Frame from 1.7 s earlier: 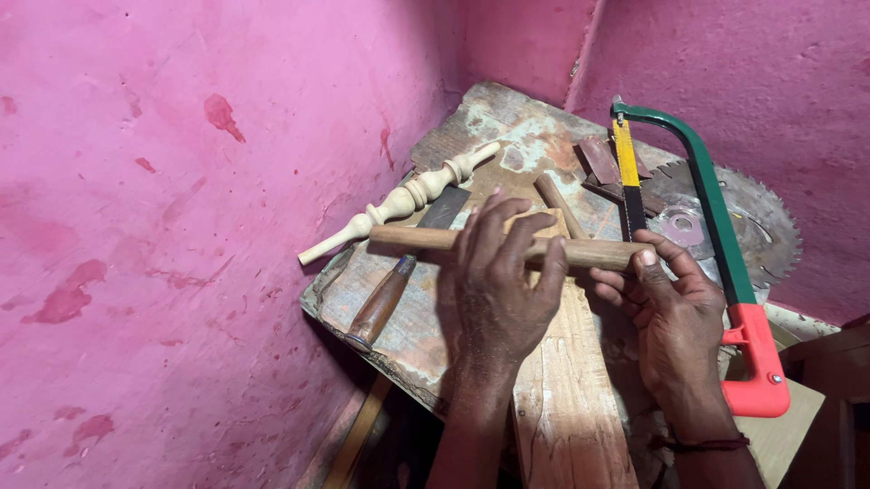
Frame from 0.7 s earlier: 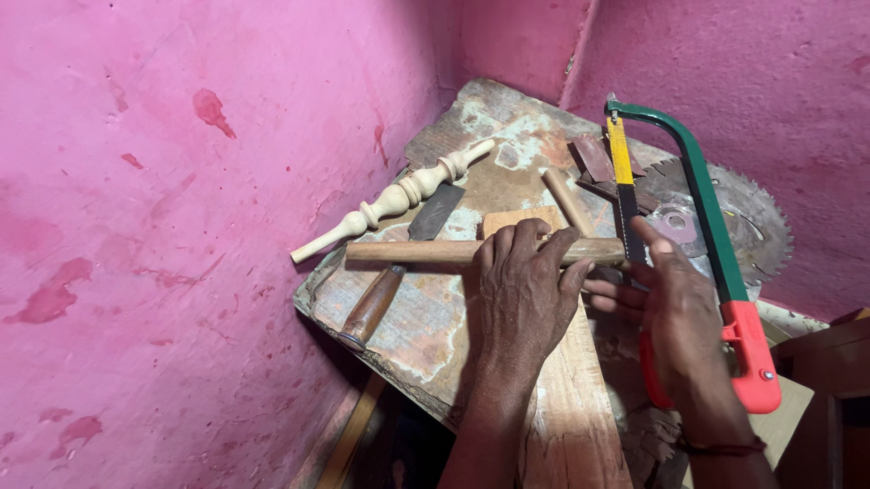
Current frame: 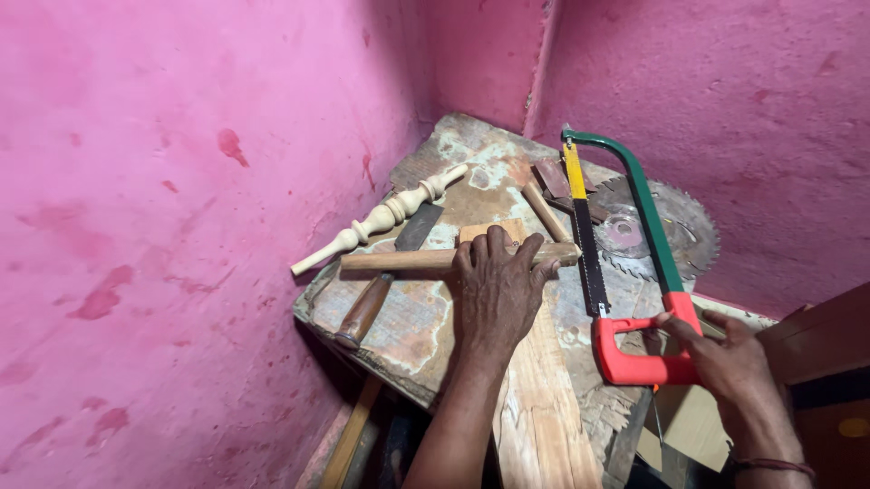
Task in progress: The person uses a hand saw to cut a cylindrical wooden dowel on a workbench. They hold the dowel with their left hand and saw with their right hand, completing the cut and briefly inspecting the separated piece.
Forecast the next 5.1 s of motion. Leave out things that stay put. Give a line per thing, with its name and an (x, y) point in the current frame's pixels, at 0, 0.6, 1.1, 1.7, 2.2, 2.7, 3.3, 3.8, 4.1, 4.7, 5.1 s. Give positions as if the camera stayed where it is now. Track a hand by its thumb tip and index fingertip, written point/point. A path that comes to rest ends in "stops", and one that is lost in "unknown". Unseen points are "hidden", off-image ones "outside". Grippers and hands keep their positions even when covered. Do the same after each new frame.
long plain wooden dowel: (459, 261) (458, 260) (457, 261) (454, 259) (452, 260) (447, 257) (447, 267) stops
green hacksaw with red handle: (662, 255) (694, 259) (710, 264) (794, 334) (719, 394) (644, 374) (602, 395) (568, 426) (559, 445) (564, 416) (559, 420)
left hand: (556, 264)/(536, 237) (551, 256)/(530, 242) (568, 266)/(557, 237) (566, 259)/(556, 243) (558, 261)/(553, 245) (558, 256)/(553, 241) (547, 257)/(540, 260) stops
right hand: (667, 321)/(694, 318) (721, 326)/(715, 322) (739, 320)/(728, 303) (748, 369)/(743, 348) (698, 423)/(721, 364) (657, 409)/(684, 349) (657, 441)/(668, 347) (674, 455)/(658, 351) (681, 470)/(666, 367) (684, 458)/(668, 361) (684, 460)/(665, 366)

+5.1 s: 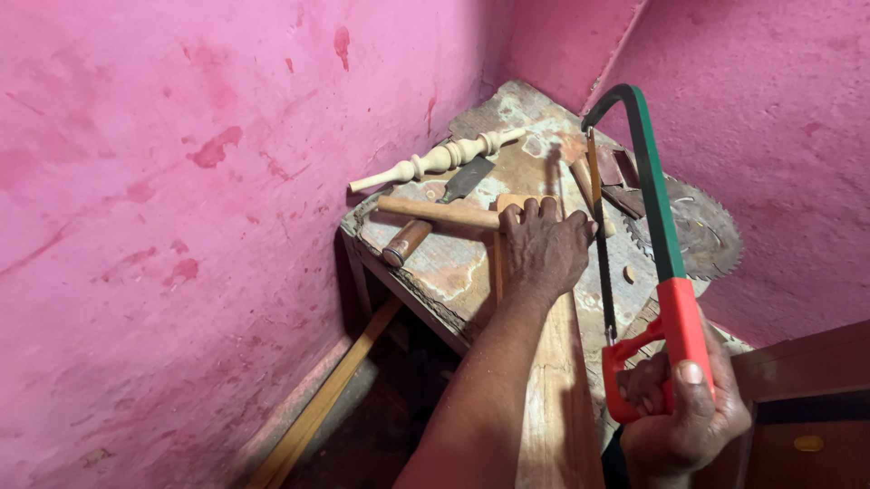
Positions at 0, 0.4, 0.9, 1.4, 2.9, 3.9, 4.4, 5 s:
green hacksaw with red handle: (667, 255) (666, 250) (665, 251) (682, 239) (669, 264) (660, 261) (640, 260) (664, 267)
left hand: (591, 224)/(579, 224) (592, 223)/(581, 223) (589, 233)/(580, 225) (590, 232)/(584, 218) (587, 223)/(577, 228) (586, 239)/(584, 218) stops
right hand: (693, 362)/(684, 309) (692, 357)/(689, 301) (687, 350)/(681, 299) (718, 337)/(705, 280) (703, 383)/(689, 318) (647, 376)/(669, 319) (622, 377)/(647, 309) (657, 386)/(687, 318)

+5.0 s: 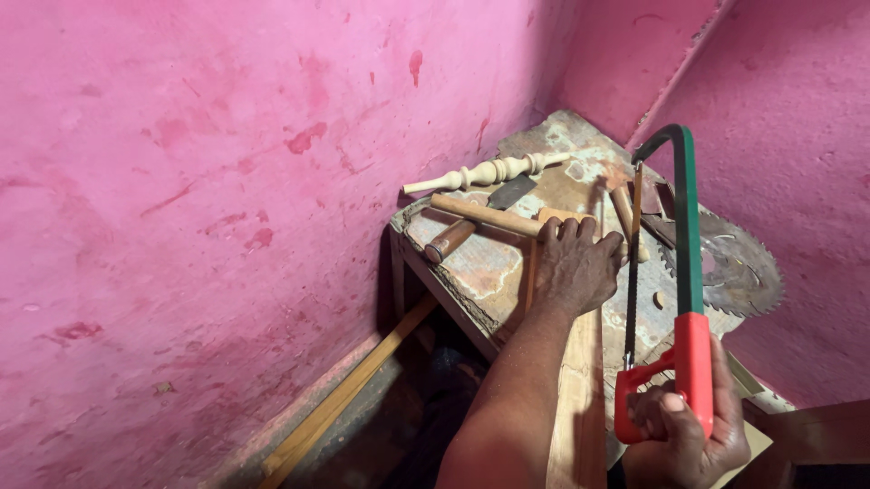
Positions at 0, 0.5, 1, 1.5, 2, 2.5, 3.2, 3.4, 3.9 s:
green hacksaw with red handle: (689, 285) (818, 318) (757, 296) (710, 287) (698, 280) stops
left hand: (611, 260)/(612, 241) (623, 261)/(613, 242) (625, 254)/(611, 242) (624, 248)/(607, 240) (625, 243)/(608, 241) (629, 243)/(610, 241) (629, 246)/(610, 241) (625, 252)/(614, 242) (623, 251)/(619, 239)
right hand: (674, 392)/(708, 336) (755, 420)/(799, 373) (713, 410)/(768, 363) (700, 410)/(730, 346) (690, 403)/(724, 342) (694, 410)/(723, 349) stops

